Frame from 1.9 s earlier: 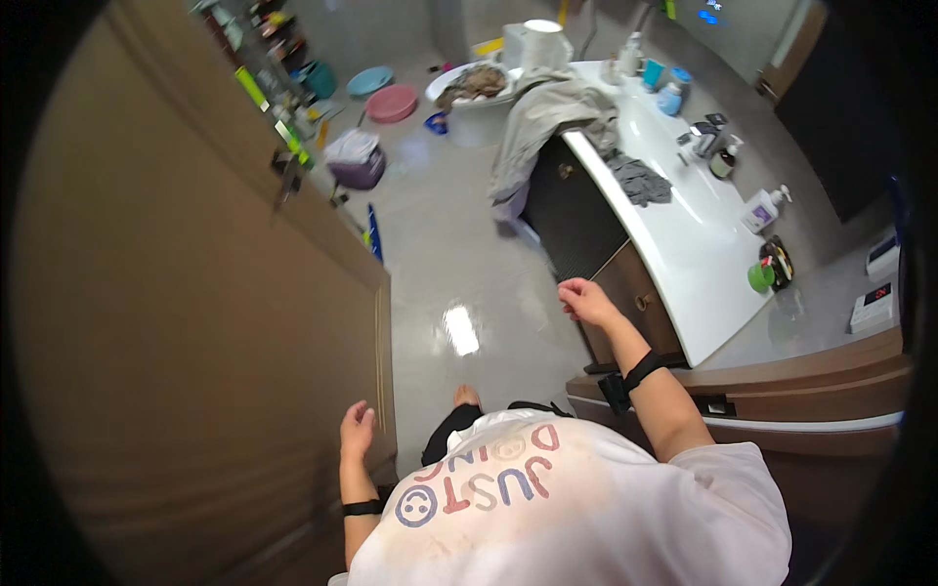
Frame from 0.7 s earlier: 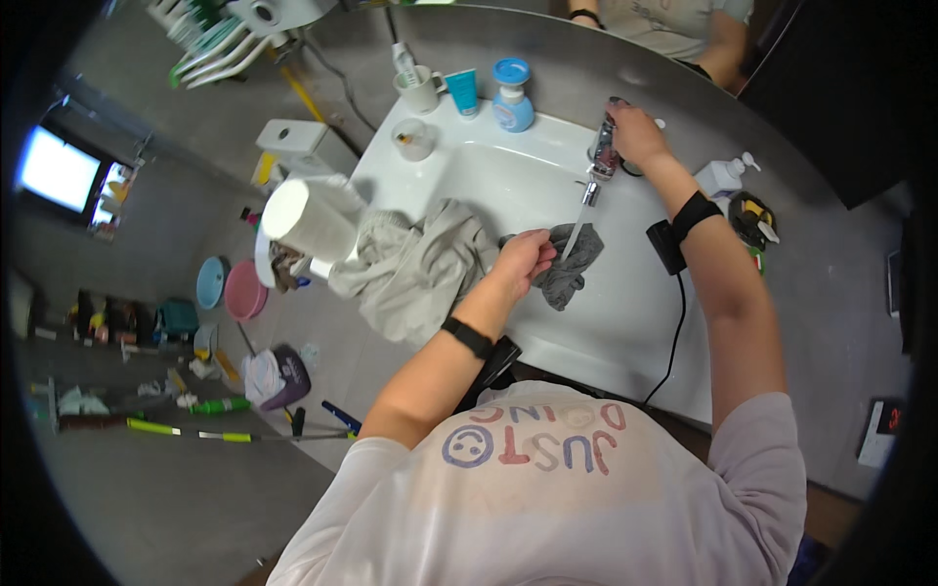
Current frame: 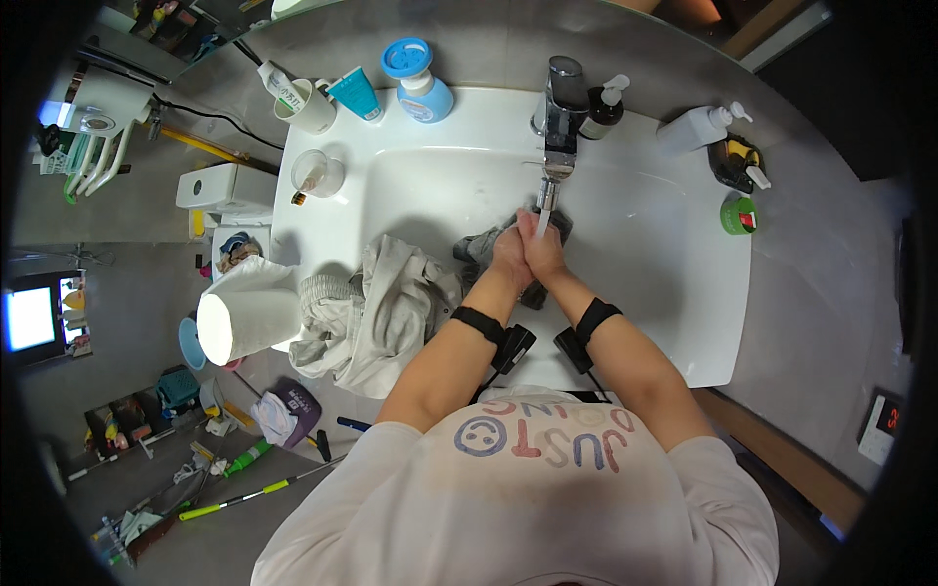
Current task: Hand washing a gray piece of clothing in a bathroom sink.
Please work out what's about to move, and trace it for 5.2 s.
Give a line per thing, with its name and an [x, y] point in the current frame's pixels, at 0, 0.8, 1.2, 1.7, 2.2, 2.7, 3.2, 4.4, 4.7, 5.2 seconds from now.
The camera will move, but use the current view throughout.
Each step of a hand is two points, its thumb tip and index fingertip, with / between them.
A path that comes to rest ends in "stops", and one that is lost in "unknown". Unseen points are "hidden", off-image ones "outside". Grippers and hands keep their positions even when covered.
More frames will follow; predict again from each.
dark gray garment: [501, 253] [549, 271] [529, 272] [505, 252] [496, 243] [512, 247] [510, 251] [500, 246] [515, 247] [490, 263]
left hand: [523, 220]/[540, 220] [529, 252]/[544, 251] [513, 250]/[531, 243] [483, 248]/[506, 234] [497, 252]/[515, 246] [515, 244]/[536, 241] [520, 249]/[537, 241] [508, 249]/[520, 239] [513, 248]/[524, 243] [482, 247]/[513, 246]
right hand: [519, 219]/[525, 220] [552, 221]/[558, 225] [528, 224]/[539, 225] [489, 258]/[503, 237] [499, 242]/[513, 230] [492, 280]/[497, 278] [533, 213]/[540, 216] [530, 231]/[535, 228] [534, 223]/[537, 228] [479, 304]/[486, 280]

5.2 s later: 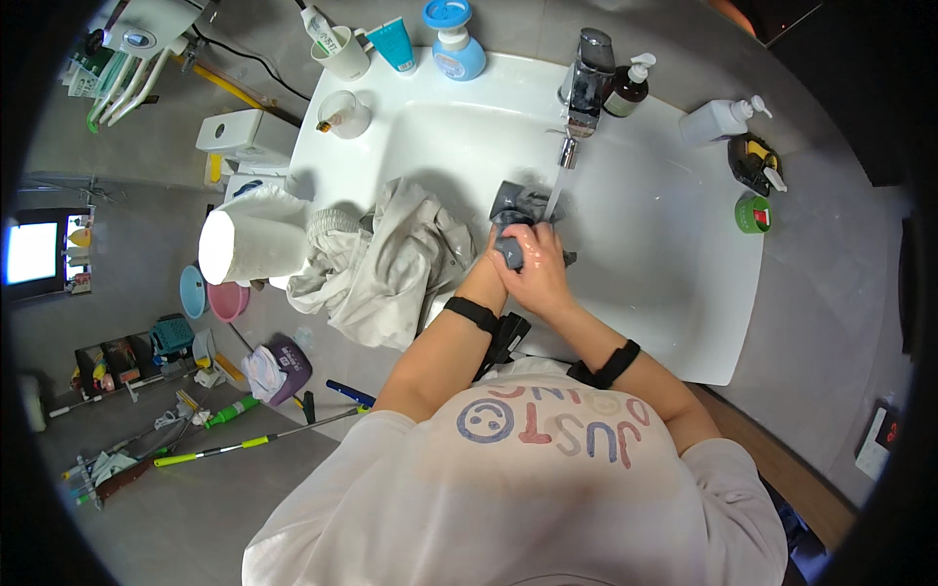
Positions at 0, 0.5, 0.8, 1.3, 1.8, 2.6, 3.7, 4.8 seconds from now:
dark gray garment: [517, 220] [551, 221] [524, 211] [555, 244] [550, 221] [557, 245] [533, 222] [581, 216]
left hand: [511, 205]/[542, 208] [536, 196]/[561, 202] [523, 197]/[547, 192] [542, 202]/[564, 204] [508, 202]/[527, 205] [540, 182]/[563, 189] [483, 120]/[501, 157] [527, 235]/[525, 205]
right hand: [500, 253]/[512, 230] [550, 202]/[557, 195] [527, 209]/[532, 192] [558, 183]/[566, 187] [596, 165]/[582, 168] [536, 181]/[548, 180] [567, 247]/[568, 251] [621, 192]/[611, 191]

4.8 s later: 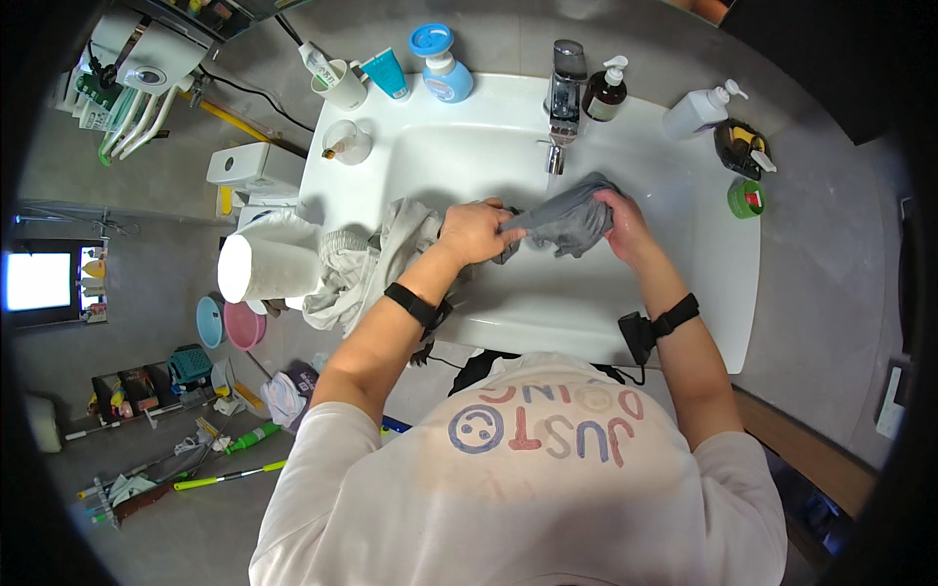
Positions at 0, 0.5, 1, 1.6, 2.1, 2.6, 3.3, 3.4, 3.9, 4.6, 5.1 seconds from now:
dark gray garment: [563, 220] [551, 251] [527, 235] [531, 255] [534, 244] [521, 220] [549, 247] [538, 246] [518, 237] [544, 249] [541, 242]
left hand: [514, 246]/[508, 217] [542, 201]/[552, 208] [518, 198]/[533, 213] [515, 205]/[535, 206] [548, 212]/[535, 198] [475, 184]/[503, 183] [541, 213]/[561, 218] [528, 213]/[546, 215] [510, 197]/[545, 210] [525, 208]/[540, 208] [527, 205]/[549, 207]
right hand: [598, 190]/[589, 192] [542, 189]/[552, 194] [516, 198]/[528, 193] [523, 191]/[534, 188] [529, 188]/[528, 189] [564, 221]/[564, 216] [543, 194]/[548, 198] [543, 198]/[545, 199] [520, 238]/[522, 223] [540, 200]/[536, 206] [542, 190]/[545, 195]

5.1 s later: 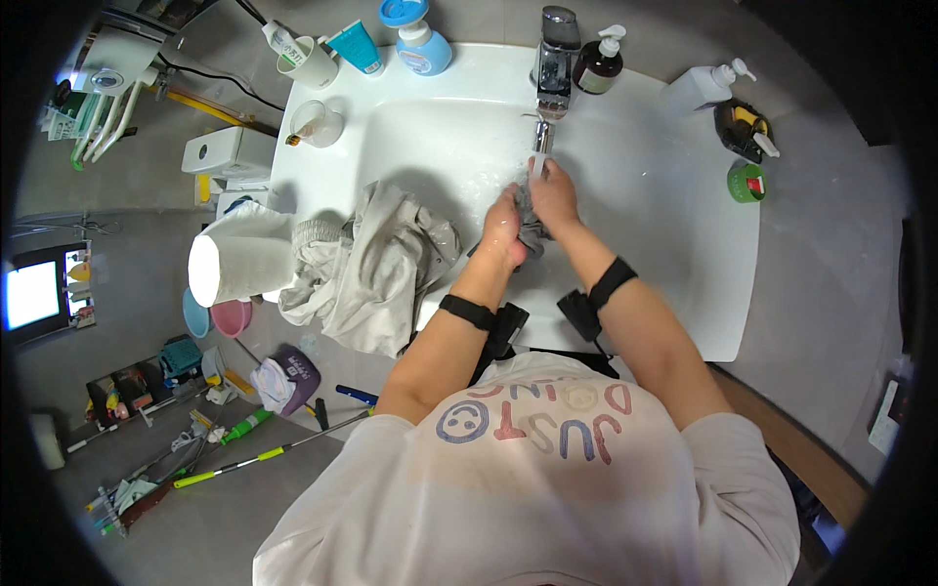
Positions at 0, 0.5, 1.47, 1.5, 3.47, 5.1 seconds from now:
dark gray garment: [528, 223] [505, 204] [526, 219] [514, 218] [483, 206] [526, 220]
left hand: [512, 183]/[536, 185] [493, 185]/[519, 185] [516, 194]/[536, 190] [510, 191]/[531, 189] [515, 197]/[517, 187] [507, 194]/[534, 196]
right hand: [529, 168]/[532, 173] [504, 214]/[504, 198] [531, 186]/[531, 179] [523, 195]/[524, 185] [506, 174]/[516, 171] [514, 176]/[525, 176]

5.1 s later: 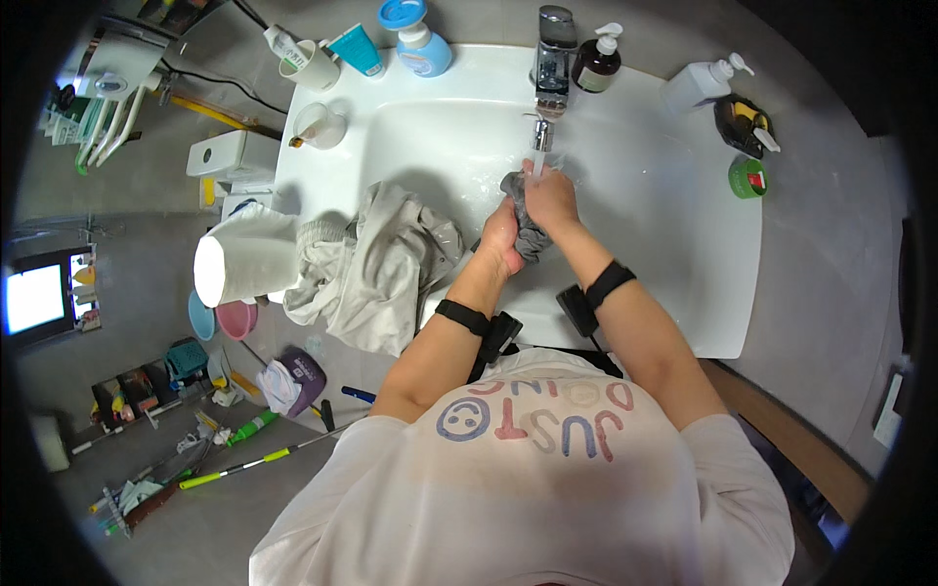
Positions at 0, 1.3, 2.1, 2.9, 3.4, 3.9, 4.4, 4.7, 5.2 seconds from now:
dark gray garment: [525, 220] [532, 253] [531, 219] [532, 215] [519, 219] [504, 210] [504, 204] [500, 202] [522, 197]
left hand: [506, 194]/[532, 196] [511, 190]/[530, 187] [511, 182]/[528, 181] [510, 184]/[532, 180] [506, 179]/[523, 180] [466, 170]/[491, 170] [493, 177]/[513, 180] [486, 170]/[507, 176] [470, 165]/[470, 156]
right hand: [512, 177]/[523, 176] [510, 198]/[523, 183] [536, 169]/[537, 175] [529, 175]/[530, 168] [521, 189]/[521, 190] [512, 187]/[523, 171] [496, 201]/[506, 188] [507, 188]/[519, 171] [559, 175]/[558, 173]

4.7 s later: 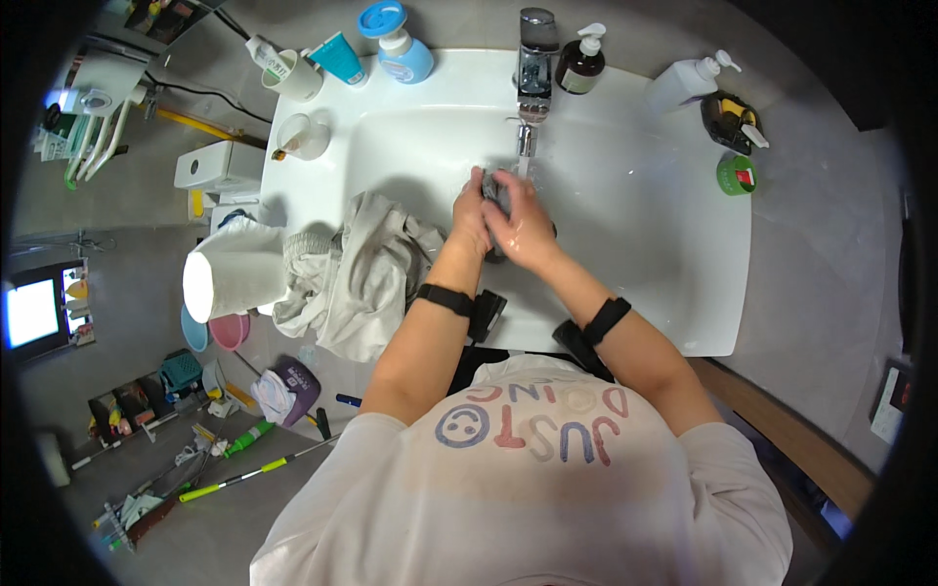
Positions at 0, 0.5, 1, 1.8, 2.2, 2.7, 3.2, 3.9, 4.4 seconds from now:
dark gray garment: [495, 205] [518, 201] [512, 215] [511, 194] [501, 193] [500, 200] [495, 188] [511, 188] [525, 217]
left hand: [482, 173]/[503, 179] [465, 168]/[465, 159] [498, 182]/[518, 183] [489, 136]/[514, 144] [462, 172]/[486, 175] [491, 189]/[514, 186] [495, 181]/[516, 180] [500, 162]/[521, 170] [490, 172]/[510, 177]
right hand: [502, 192]/[514, 174] [554, 179]/[554, 176] [502, 184]/[523, 175] [522, 185]/[512, 187] [526, 205]/[519, 182] [500, 207]/[505, 188] [510, 190]/[508, 180] [503, 214]/[502, 191] [530, 172]/[532, 176]

